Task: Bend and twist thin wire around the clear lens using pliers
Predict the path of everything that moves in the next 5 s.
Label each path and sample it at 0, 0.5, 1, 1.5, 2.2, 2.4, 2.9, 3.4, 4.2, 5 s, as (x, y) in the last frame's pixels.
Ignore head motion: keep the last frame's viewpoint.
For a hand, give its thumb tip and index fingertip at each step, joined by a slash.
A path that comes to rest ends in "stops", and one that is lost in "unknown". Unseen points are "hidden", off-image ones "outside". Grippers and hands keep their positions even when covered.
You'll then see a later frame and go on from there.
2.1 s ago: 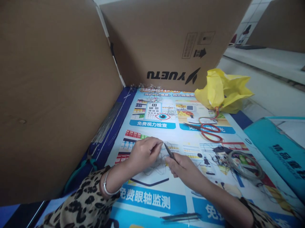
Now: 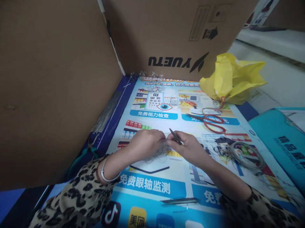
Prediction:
yellow-handled needle-nose pliers: (179, 140) (185, 136) (186, 138) (183, 138) (182, 139) stops
thin silver wire frame: (162, 151) (160, 145) (160, 145) (159, 145) (158, 147) (158, 148) (158, 148) (160, 148) (162, 149) (163, 151)
left hand: (162, 138)/(163, 140) (149, 128)/(152, 131) (146, 131)/(146, 135) (152, 131)/(151, 134) (153, 133)/(152, 135) (154, 133)/(152, 135) (153, 134)/(152, 136) (153, 135)/(153, 137) (154, 139)/(156, 141) (156, 142)/(156, 145)
right hand: (169, 141)/(170, 143) (174, 135)/(175, 138) (175, 137)/(176, 138) (173, 137)/(174, 139) stops

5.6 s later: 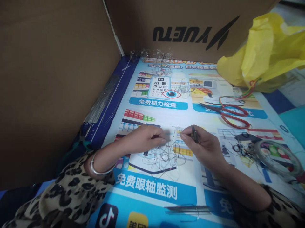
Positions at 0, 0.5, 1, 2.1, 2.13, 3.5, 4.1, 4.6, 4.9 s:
yellow-handled needle-nose pliers: (196, 137) (195, 145) (196, 145) (190, 131) (189, 131) (187, 127) stops
left hand: (164, 140)/(160, 145) (166, 137)/(161, 143) (166, 135)/(163, 141) (168, 133)/(165, 138) (168, 133)/(164, 138) (172, 144)/(167, 136) (169, 143)/(165, 139) (166, 141)/(165, 140) (165, 140)/(164, 140)
right hand: (182, 135)/(184, 138) (181, 143)/(181, 142) (182, 142)/(181, 143) (176, 139)/(176, 138) (176, 139)/(175, 138) (173, 134)/(173, 135) stops

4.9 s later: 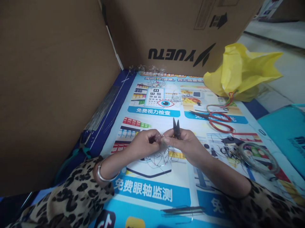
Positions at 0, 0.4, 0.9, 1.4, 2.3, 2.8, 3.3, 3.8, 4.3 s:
yellow-handled needle-nose pliers: (177, 132) (178, 134) (180, 144) (180, 145) (182, 139) (181, 138) (186, 132) (178, 144) (180, 139)
thin silver wire frame: (161, 153) (161, 152) (161, 152) (161, 152) (162, 151) (163, 150) (161, 147) (160, 145) (163, 145)
left hand: (160, 144)/(159, 144) (158, 143)/(158, 144) (159, 143)/(158, 142) (159, 143)/(158, 142) (159, 143)/(158, 141) (160, 142)/(158, 140) (156, 140)/(157, 138) stops
right hand: (165, 139)/(165, 140) (166, 138)/(166, 140) (171, 142)/(168, 142) (171, 144)/(167, 144) (169, 140)/(170, 139) (168, 140)/(169, 140) (180, 133)/(173, 132) (172, 147)/(178, 144) (176, 143)/(183, 140)

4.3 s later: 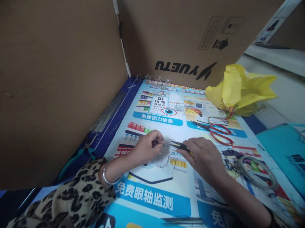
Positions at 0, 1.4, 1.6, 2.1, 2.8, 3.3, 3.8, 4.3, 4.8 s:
yellow-handled needle-nose pliers: (183, 147) (177, 146) (181, 145) (177, 143) (175, 144) (176, 143) stops
left hand: (159, 144)/(163, 143) (162, 142)/(163, 141) (161, 141)/(161, 140) (159, 139)/(159, 136) (158, 140)/(159, 137) (159, 140)/(159, 138) (160, 140)/(160, 138) (162, 141)/(162, 139) (161, 142)/(162, 140)
right hand: (179, 150)/(185, 148) (175, 150)/(181, 148) (177, 148)/(183, 146) (174, 146)/(181, 146) (173, 147)/(179, 143) (173, 147)/(179, 143) (174, 147)/(180, 142) (175, 149)/(180, 145) (175, 149)/(180, 146)

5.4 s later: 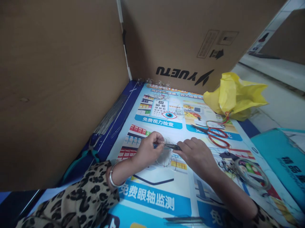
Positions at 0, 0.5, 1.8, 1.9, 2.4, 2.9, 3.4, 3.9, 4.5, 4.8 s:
yellow-handled needle-nose pliers: (177, 148) (177, 148) (177, 147) (178, 148) (177, 148) (183, 149) (183, 146) (182, 148) stops
left hand: (162, 144)/(163, 142) (162, 144)/(163, 142) (161, 144)/(163, 141) (161, 144)/(163, 142) (162, 144)/(163, 142) (161, 141)/(159, 139) (164, 144)/(163, 142) (163, 144)/(163, 142) (166, 145)/(168, 139) (169, 145)/(170, 145)
right hand: (175, 151)/(180, 148) (175, 151)/(180, 149) (175, 151)/(179, 146) (175, 151)/(179, 147) (174, 152)/(181, 151) (180, 151)/(184, 147) (181, 149)/(185, 146) (179, 151)/(186, 151) stops

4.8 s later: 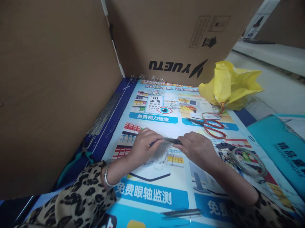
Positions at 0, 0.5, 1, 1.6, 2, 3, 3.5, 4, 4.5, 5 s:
thin silver wire frame: (163, 152) (162, 152) (161, 153) (166, 155) (166, 157) (165, 160) stops
left hand: (163, 140)/(164, 141) (155, 136)/(157, 139) (154, 138)/(156, 139) (158, 140)/(160, 142) (161, 143)/(163, 143) (164, 145)/(166, 148) (166, 145)/(165, 149) (167, 144)/(165, 146) stops
right hand: (175, 145)/(181, 143) (172, 146)/(178, 148) (168, 149)/(170, 153) (171, 146)/(171, 149) (171, 146)/(174, 151) (171, 149)/(171, 152) (170, 150)/(172, 153) (169, 148)/(172, 152) (168, 148)/(171, 151) (168, 147)/(169, 149)

